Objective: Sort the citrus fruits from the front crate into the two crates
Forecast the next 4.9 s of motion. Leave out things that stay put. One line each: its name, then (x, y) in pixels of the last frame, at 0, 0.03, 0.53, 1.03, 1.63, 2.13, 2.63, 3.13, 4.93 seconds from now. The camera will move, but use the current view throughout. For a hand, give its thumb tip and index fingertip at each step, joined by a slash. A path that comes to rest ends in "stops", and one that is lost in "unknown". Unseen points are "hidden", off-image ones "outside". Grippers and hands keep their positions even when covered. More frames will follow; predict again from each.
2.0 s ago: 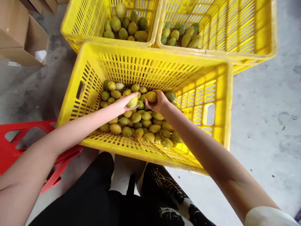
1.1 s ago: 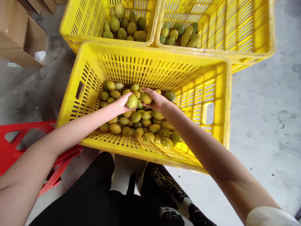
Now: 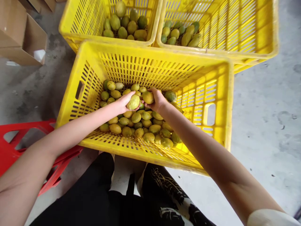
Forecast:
pale yellow-green lemon: (134, 102) (134, 101) (134, 30) hidden hidden hidden hidden hidden hidden
oval yellow-green lemon: (148, 97) (148, 97) (170, 31) hidden hidden hidden hidden hidden hidden
left hand: (136, 92)/(141, 95) (137, 91)/(141, 95) (128, 24)/(130, 12) (162, 14)/(145, 30) (150, 65)/(140, 35) (145, 73)/(139, 38) (141, 92)/(139, 48) (132, 87)/(135, 45) (116, 99)/(118, 92)
right hand: (146, 90)/(144, 91) (146, 89)/(144, 90) (163, 37)/(168, 24) (157, 34)/(159, 50) (163, 52)/(164, 45) (159, 68)/(163, 46) (160, 68)/(165, 49) (166, 71)/(163, 52) (160, 97)/(160, 98)

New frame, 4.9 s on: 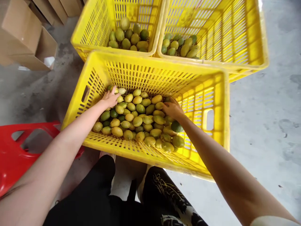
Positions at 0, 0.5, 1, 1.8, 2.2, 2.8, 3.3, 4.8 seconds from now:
large pale yellow lemon: hidden hidden hidden hidden hidden hidden (153, 107) (122, 94)
dark green lime: (177, 126) (160, 126) (149, 129) stops
left hand: (119, 103)/(121, 96) (119, 102)/(122, 93) (122, 102)/(124, 95) (122, 108)/(128, 103) (127, 120)/(129, 117) (138, 127)/(141, 126) (143, 111)/(147, 100) (124, 87)/(126, 83)
right hand: (162, 102)/(162, 104) (139, 116)/(137, 118) (165, 119)/(159, 116) (165, 126)/(166, 119) (168, 125)/(166, 118) (166, 125)/(164, 117) (148, 105)/(151, 108) (119, 124)/(114, 124)

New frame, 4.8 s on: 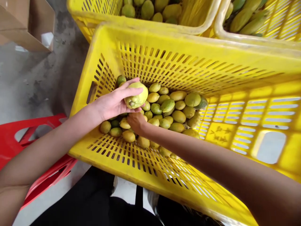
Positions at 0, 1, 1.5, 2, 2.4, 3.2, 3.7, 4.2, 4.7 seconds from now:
large pale yellow lemon: (136, 95) (133, 93) (131, 98) (131, 102) (128, 102) (128, 102) (125, 103) (125, 104) (127, 104)
glossy dark green citrus: hidden (191, 116) (204, 118) (208, 111) (201, 106) (197, 112) (196, 114) (191, 113) (191, 115)
left hand: (142, 85)/(143, 79) (130, 74)/(144, 88) (130, 77)/(141, 91) (138, 83)/(140, 91) (135, 82)/(139, 91) (137, 85)/(134, 91) (129, 92)/(131, 92) (134, 92)/(129, 91) (138, 93)/(135, 95)
right hand: (128, 124)/(121, 123) (180, 120)/(179, 104) (207, 100)/(191, 103) (198, 93)/(185, 103) (205, 88)/(194, 95) (195, 95)/(191, 98) (194, 96)/(193, 99) (190, 97)/(189, 101) (187, 97)/(185, 101)

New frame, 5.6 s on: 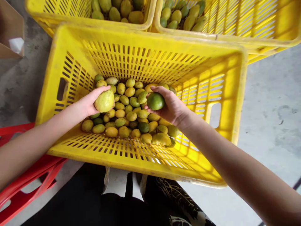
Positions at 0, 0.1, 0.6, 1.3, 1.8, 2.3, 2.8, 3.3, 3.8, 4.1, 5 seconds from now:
left hand: (112, 88)/(111, 89) (114, 89)/(111, 88) (110, 86)/(111, 91) (110, 89)/(113, 92) (118, 92)/(115, 93) (111, 93)/(115, 94) (113, 93)/(115, 93) (114, 96)/(110, 95) (108, 95)/(110, 96) (110, 97)/(112, 96) (114, 97)/(110, 96)
right hand: (147, 86)/(150, 90) (148, 86)/(150, 90) (149, 87)/(151, 90) (149, 89)/(150, 91) (148, 87)/(152, 88) (151, 87)/(150, 90) (151, 89)/(152, 90) stops

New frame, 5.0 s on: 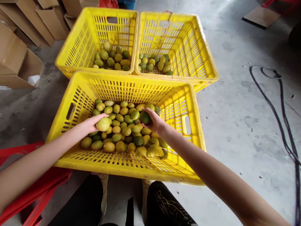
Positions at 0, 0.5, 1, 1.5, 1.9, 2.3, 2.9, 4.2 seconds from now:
glossy dark green citrus: (145, 117) (143, 118) (142, 121) (145, 114) (149, 112) (149, 111) (144, 115) hidden
left hand: (112, 115)/(109, 115) (106, 116)/(108, 117) (111, 114)/(109, 114) (112, 113)/(112, 113) (106, 111)/(111, 113) (112, 118)/(113, 120) (115, 116)/(113, 117) unknown
right hand: (140, 109)/(142, 111) (138, 110)/(141, 110) (140, 113)/(140, 114) (139, 106)/(141, 107) (146, 102)/(145, 105) (148, 103)/(145, 106) (140, 106)/(139, 110) unknown

